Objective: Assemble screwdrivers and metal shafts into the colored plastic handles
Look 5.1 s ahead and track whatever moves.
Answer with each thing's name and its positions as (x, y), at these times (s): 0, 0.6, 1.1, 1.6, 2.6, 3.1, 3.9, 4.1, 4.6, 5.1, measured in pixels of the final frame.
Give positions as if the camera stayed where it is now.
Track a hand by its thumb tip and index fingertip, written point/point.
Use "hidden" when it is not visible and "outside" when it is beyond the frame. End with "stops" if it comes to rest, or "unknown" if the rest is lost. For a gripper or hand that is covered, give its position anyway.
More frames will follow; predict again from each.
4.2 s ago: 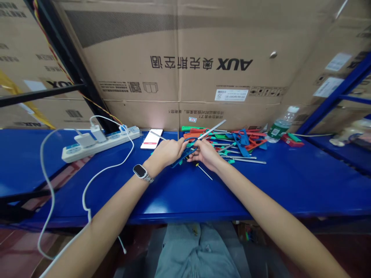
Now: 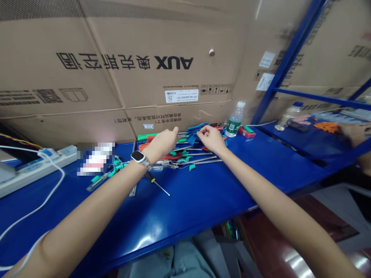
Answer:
black and yellow screwdriver: (153, 180) (153, 180) (153, 180) (153, 180) (153, 180) (156, 172) (160, 151) (159, 152) (157, 157) (157, 157)
blue long-necked lighter with metal shaft: (187, 141) (174, 138) (179, 133) (185, 135) (118, 204) (130, 195) (149, 183) (148, 184) (146, 186) (144, 186)
left hand: (178, 137)/(175, 135) (144, 133)/(140, 131) (138, 138)/(134, 139) (151, 142)/(146, 144) (127, 205)/(127, 190) (139, 195)/(137, 185) (167, 182)/(164, 171) (164, 183)/(163, 173) (164, 184)/(164, 171) (161, 183)/(162, 172)
right hand: (198, 133)/(200, 135) (190, 144)/(190, 135) (192, 137)/(193, 133) (203, 126)/(205, 122) (150, 170)/(147, 171) (156, 175)/(161, 172) (151, 155)/(161, 148) (152, 157)/(160, 152) (150, 163)/(158, 159) (149, 163)/(157, 156)

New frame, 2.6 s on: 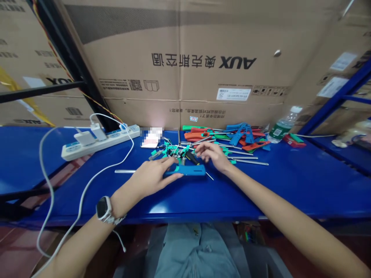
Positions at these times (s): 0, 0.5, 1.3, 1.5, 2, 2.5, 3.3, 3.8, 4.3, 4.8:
black and yellow screwdriver: (196, 161) (201, 157) (216, 137) (214, 138) (214, 141) (214, 141) (208, 139) (209, 140) (209, 139) (210, 137)
blue long-necked lighter with metal shaft: (181, 171) (186, 168) (200, 163) (199, 163) (198, 165) (196, 164) (196, 164) (195, 165) (190, 166) (190, 166)
left hand: (183, 174)/(180, 164) (188, 170)/(184, 163) (209, 167)/(206, 158) (208, 168)/(204, 159) (207, 168)/(205, 158) (205, 167)/(204, 158) (205, 167)/(203, 161) (205, 167)/(203, 162) (205, 137)/(202, 136) (223, 134)/(212, 132)
right hand: (199, 153)/(195, 153) (200, 160)/(205, 158) (209, 138)/(212, 136) (208, 141)/(212, 139) (206, 145)/(211, 144) (206, 144)/(210, 142) (199, 142)/(209, 143) (203, 145)/(207, 138) (204, 146)/(206, 144) (200, 147)/(208, 140)

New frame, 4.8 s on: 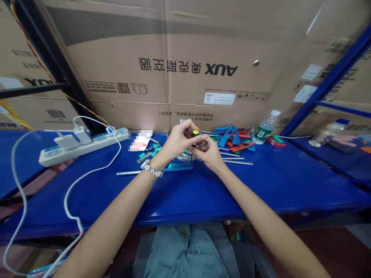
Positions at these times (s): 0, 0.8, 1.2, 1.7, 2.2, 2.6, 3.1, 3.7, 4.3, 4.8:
left hand: (207, 137)/(197, 135) (202, 134)/(193, 134) (196, 133)/(203, 132) (203, 137)/(197, 135) (207, 138)/(194, 137) (199, 136)/(197, 135) (197, 135)/(201, 135) (196, 133)/(199, 131) (198, 135)/(196, 135) (198, 135)/(197, 132)
right hand: (186, 149)/(194, 142) (185, 148)/(196, 148) (188, 149)/(188, 152) (187, 148)/(194, 150) (187, 148)/(193, 148) (186, 150)/(188, 149) (188, 148)/(191, 150) (189, 145)/(189, 149) (186, 149)/(189, 146) (187, 148)/(191, 149)

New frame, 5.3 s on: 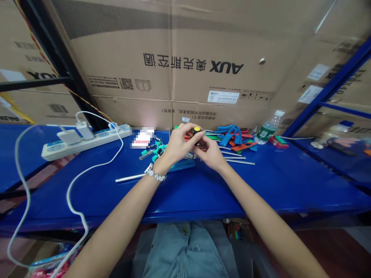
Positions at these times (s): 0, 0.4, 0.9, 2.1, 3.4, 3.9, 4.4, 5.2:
black and yellow screwdriver: (196, 137) (200, 136) (198, 136) (186, 133) (189, 136) (193, 136) (200, 147) (201, 150)
left hand: (204, 133)/(203, 132) (199, 132)/(205, 125) (203, 133)/(204, 126) (191, 129)/(193, 123) (191, 130)/(194, 130) (182, 137)/(180, 142) (186, 160)/(185, 158) (183, 157)/(185, 158)
right hand: (188, 146)/(192, 145) (193, 142)/(192, 145) (189, 145)/(190, 148) (177, 141)/(181, 143) (184, 145)/(186, 148) (185, 142)/(186, 143) (198, 151)/(204, 155) (198, 153)/(203, 153)

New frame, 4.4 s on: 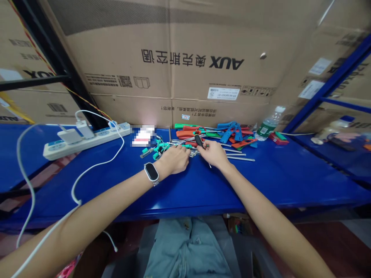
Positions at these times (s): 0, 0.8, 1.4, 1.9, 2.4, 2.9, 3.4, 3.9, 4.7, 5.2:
black and yellow screwdriver: (201, 144) (201, 147) (198, 148) (195, 147) (200, 152) hidden hidden hidden hidden hidden
blue long-necked lighter with metal shaft: hidden hidden (171, 173) (172, 172) (171, 164) (186, 159) (196, 163) (198, 147) stops
left hand: (187, 157)/(185, 155) (183, 155)/(186, 155) (188, 157)/(186, 160) (189, 157)/(188, 159) (187, 147)/(186, 149) (185, 134)/(185, 136) (180, 146)/(179, 151) (175, 138)/(176, 142) (182, 151)/(181, 154) (182, 150)/(181, 155)
right hand: (198, 148)/(205, 152) (198, 150)/(203, 150) (195, 151)/(201, 153) (194, 151)/(200, 150) (192, 150)/(192, 147) (186, 141)/(184, 149) (181, 151)/(193, 157) (191, 145)/(191, 143) (189, 144)/(192, 146) (187, 146)/(190, 146)

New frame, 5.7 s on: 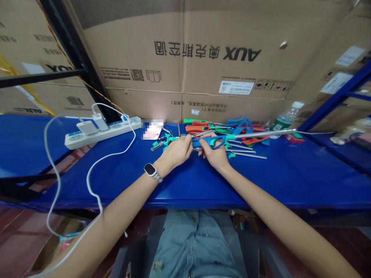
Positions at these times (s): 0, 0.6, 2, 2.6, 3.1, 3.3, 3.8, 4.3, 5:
blue long-necked lighter with metal shaft: (214, 141) (215, 140) (205, 161) (208, 164) (208, 162) (207, 162) (206, 165) stops
left hand: (191, 143)/(191, 147) (189, 145)/(187, 148) (198, 136)/(195, 141) (198, 135)/(198, 142) (199, 136)/(198, 145) (197, 133)/(196, 141) (186, 115)/(189, 121) (178, 105)/(184, 118) (178, 105)/(184, 116)
right hand: (199, 139)/(201, 139) (201, 137)/(204, 138) (192, 144)/(192, 150) (194, 147)/(194, 152) (194, 140)/(193, 150) (193, 143)/(191, 151) (192, 144)/(190, 152) (188, 144)/(190, 152) (189, 143)/(190, 152)

